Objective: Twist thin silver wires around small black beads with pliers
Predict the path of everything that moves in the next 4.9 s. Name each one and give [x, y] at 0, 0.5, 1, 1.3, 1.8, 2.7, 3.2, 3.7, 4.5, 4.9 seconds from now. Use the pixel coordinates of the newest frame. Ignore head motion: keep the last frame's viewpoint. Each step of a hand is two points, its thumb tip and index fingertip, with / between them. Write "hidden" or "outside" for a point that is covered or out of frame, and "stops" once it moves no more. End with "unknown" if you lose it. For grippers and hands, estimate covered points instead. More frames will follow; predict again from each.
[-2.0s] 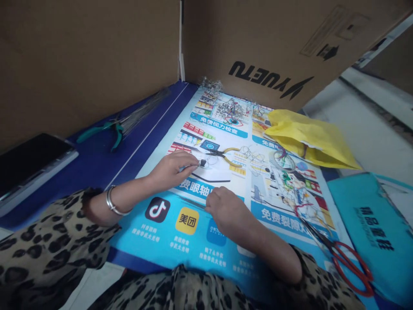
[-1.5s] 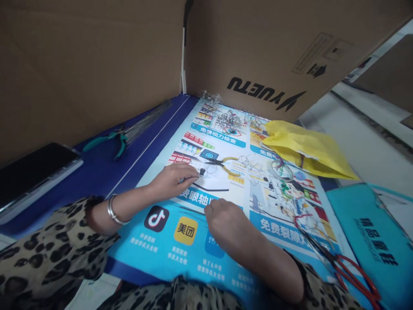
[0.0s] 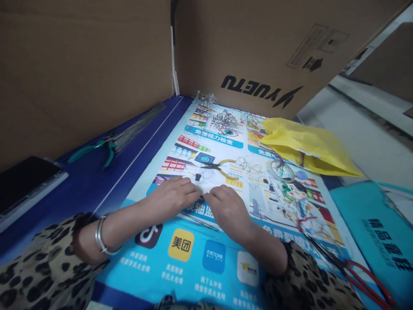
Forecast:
yellow-handled pliers: [218, 167] [218, 167] [218, 167] [218, 167] [221, 167] [228, 167] stops
thin silver wire piece: [202, 195] [201, 191] [204, 185] [206, 184] [205, 177] [206, 176] [206, 178] [208, 178] [205, 179] [204, 179]
left hand: [194, 199]/[195, 198] [191, 196]/[197, 194] [196, 195]/[196, 195] [199, 191]/[199, 192] [194, 186]/[203, 183] [196, 185]/[200, 187] [198, 185]/[200, 190] [198, 182]/[207, 183] [195, 186]/[200, 190] [190, 185]/[202, 188]
right hand: [210, 199]/[207, 201] [211, 195]/[204, 195] [211, 193]/[209, 195] [215, 191]/[211, 193] [228, 176]/[223, 167] [228, 175]/[229, 176] [211, 189]/[205, 184] [218, 189]/[208, 185] [211, 192]/[207, 187] [209, 191]/[206, 187]

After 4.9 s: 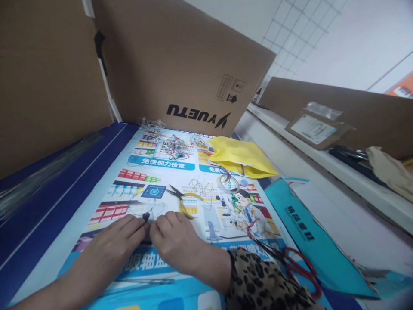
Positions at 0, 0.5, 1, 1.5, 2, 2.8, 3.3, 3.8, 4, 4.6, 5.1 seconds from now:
left hand: [130, 235]/[148, 232] [126, 229]/[143, 222] [135, 229]/[143, 224] [133, 226]/[144, 221] [132, 225]/[142, 219] [133, 223]/[143, 217] [134, 223]/[143, 217] [138, 222]/[142, 217] [139, 222]/[142, 218] [141, 220]/[141, 218] [142, 219]/[140, 218]
right hand: [156, 234]/[154, 229] [150, 222]/[150, 221] [158, 218]/[152, 223] [161, 221]/[152, 223] [165, 220]/[153, 220] [165, 221]/[154, 222] [159, 221]/[152, 219] [156, 220]/[151, 216] [154, 220]/[151, 216] [152, 219]/[152, 214] [148, 221]/[150, 214]

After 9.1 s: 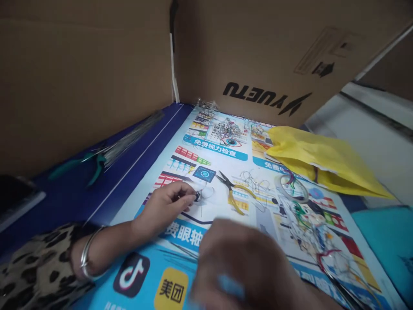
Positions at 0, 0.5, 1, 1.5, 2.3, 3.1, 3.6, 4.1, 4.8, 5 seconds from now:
yellow-handled pliers: [232, 187] [232, 187] [232, 187] [232, 187] [232, 187] [232, 187] [232, 187] [231, 187] [233, 192] [255, 181]
thin silver wire piece: [201, 196] [197, 199] [197, 199] [197, 199] [208, 189] [208, 191] [208, 191] [193, 173] stops
left hand: [195, 197]/[193, 199] [192, 199]/[192, 201] [195, 198]/[193, 200] [196, 197]/[193, 199] [207, 184]/[207, 188] [207, 186]/[209, 184] [207, 188]/[206, 189] [189, 159]/[189, 162] stops

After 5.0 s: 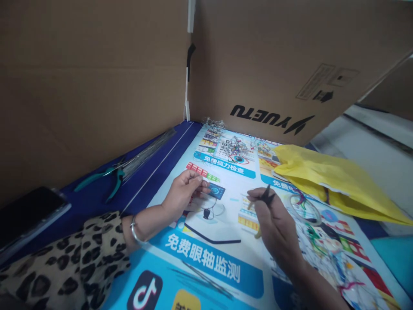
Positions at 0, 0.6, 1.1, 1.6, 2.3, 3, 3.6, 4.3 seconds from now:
yellow-handled pliers: [266, 201] [232, 210] [225, 204] [224, 200] [225, 201] [224, 203] [225, 207] [230, 214]
thin silver wire piece: [205, 189] [208, 196] [207, 195] [207, 194] [207, 195] [208, 197] [212, 202] [220, 214]
left hand: [205, 176]/[201, 182] [206, 180]/[201, 184] [207, 183]/[203, 187] [207, 181]/[203, 187] [209, 183]/[203, 188] [209, 184]/[204, 189] [208, 195]/[207, 198] [212, 215]/[217, 214]
right hand: [253, 200]/[246, 196] [230, 206]/[232, 201] [229, 200]/[232, 194] [229, 194]/[230, 191] [226, 193]/[230, 194] [224, 196]/[231, 201] [225, 200]/[230, 205] [234, 205]/[230, 212]

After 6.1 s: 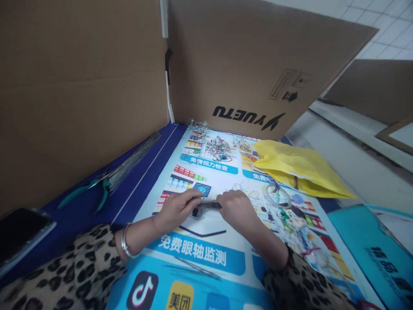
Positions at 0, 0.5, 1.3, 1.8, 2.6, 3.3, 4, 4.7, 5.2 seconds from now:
yellow-handled pliers: [214, 204] [214, 207] [217, 198] [216, 190] [213, 197] [210, 201] stops
thin silver wire piece: [203, 203] [204, 205] [201, 195] [198, 184] [198, 194] [199, 195] stops
left hand: [198, 200]/[203, 196] [198, 201]/[203, 203] [196, 191]/[203, 186] [197, 175]/[196, 180] [199, 182]/[197, 187] [200, 183]/[196, 190] stops
right hand: [221, 204]/[221, 205] [220, 207]/[220, 209] [223, 199]/[222, 199] [217, 192]/[219, 192] [216, 195]/[217, 195] [212, 194]/[216, 192] stops

